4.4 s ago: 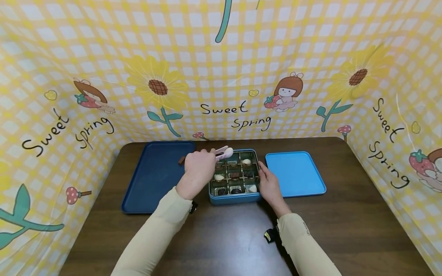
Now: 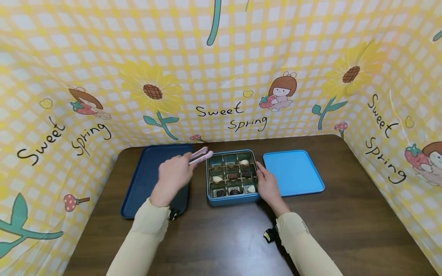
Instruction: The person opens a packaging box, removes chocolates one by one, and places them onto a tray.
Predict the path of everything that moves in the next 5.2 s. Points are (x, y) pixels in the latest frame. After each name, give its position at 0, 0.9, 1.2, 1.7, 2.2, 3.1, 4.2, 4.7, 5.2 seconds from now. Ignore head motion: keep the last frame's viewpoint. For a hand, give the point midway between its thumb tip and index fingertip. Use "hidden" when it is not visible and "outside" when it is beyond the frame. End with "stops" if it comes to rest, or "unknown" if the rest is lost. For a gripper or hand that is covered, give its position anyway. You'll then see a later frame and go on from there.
pink plastic tongs: (198, 157) (240, 159) (243, 159) (244, 161) (246, 162) (242, 160) (246, 163) (245, 161) (243, 155)
white oval chocolate: (244, 163) hidden hidden hidden hidden hidden hidden (246, 161) (248, 154)
left hand: (187, 161) (226, 161) (229, 162) (233, 161) (235, 163) (228, 164) (234, 163) (230, 164) (227, 160)

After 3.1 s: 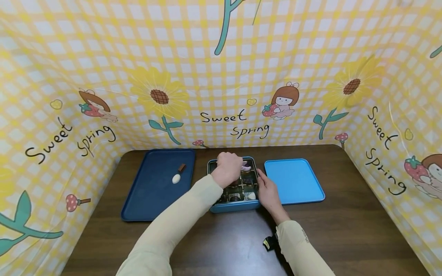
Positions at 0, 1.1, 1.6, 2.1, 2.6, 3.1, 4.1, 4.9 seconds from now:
pink plastic tongs: (244, 166) (248, 169) (247, 167) (245, 161) (238, 154) (212, 157) (168, 175) (156, 187)
white oval chocolate: hidden hidden (248, 167) (250, 160) (246, 151) (223, 152) (178, 167) (166, 180)
left hand: (230, 169) (236, 169) (232, 169) (229, 165) (226, 156) (201, 162) (158, 180) (146, 191)

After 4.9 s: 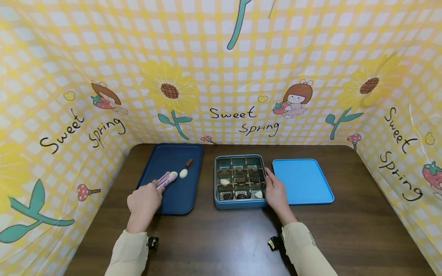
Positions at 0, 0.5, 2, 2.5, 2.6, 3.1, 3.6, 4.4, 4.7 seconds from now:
pink plastic tongs: (164, 181) (165, 181) (219, 176) (222, 178) stops
left hand: (154, 185) (155, 184) (206, 177) (204, 177) (204, 177) (207, 177) stops

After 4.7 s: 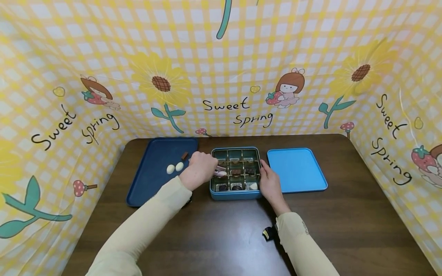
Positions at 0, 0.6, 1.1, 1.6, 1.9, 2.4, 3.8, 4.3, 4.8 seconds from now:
pink plastic tongs: (219, 170) (217, 170) (216, 169) (215, 167) (214, 165) (206, 158) (166, 177) (165, 178) (176, 162)
white oval chocolate: (221, 173) (222, 173) (223, 172) (222, 170) (224, 168) (217, 160) (176, 175) stops
left hand: (203, 170) (203, 169) (203, 169) (201, 167) (201, 167) (196, 160) (155, 178) (155, 178) (166, 164)

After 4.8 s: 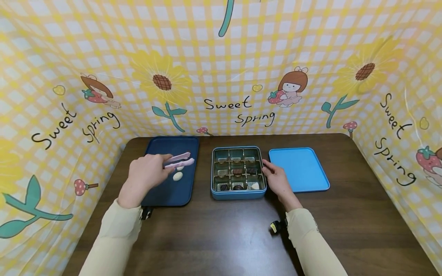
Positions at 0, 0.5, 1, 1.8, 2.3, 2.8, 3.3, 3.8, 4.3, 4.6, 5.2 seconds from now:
pink plastic tongs: (178, 161) (218, 161) (231, 167) (236, 168) (237, 170) (236, 169) (234, 166) (231, 164) (220, 157) (208, 153) (181, 156)
brown rectangular chocolate: (237, 171) (237, 171) (237, 171) (237, 171) (237, 171) (238, 170) (239, 167) (237, 163) (228, 155) (217, 151) (191, 153)
left hand: (167, 163) (208, 161) (218, 168) (222, 167) (222, 170) (220, 169) (218, 166) (216, 166) (208, 160) (198, 156) (171, 161)

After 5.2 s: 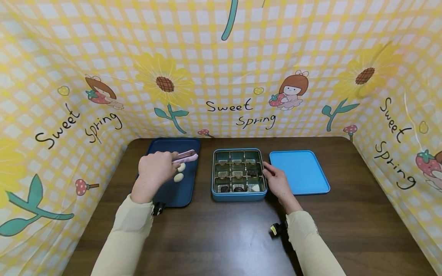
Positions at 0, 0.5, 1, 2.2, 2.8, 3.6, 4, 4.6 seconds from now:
pink plastic tongs: (182, 157) (177, 165) (180, 172) (184, 160) (214, 153) (241, 162) (244, 167) (249, 170)
brown rectangular chocolate: (192, 154) (185, 163) (187, 169) stops
left hand: (172, 162) (167, 168) (170, 172) (174, 162) (202, 155) (228, 162) (232, 166) (233, 171)

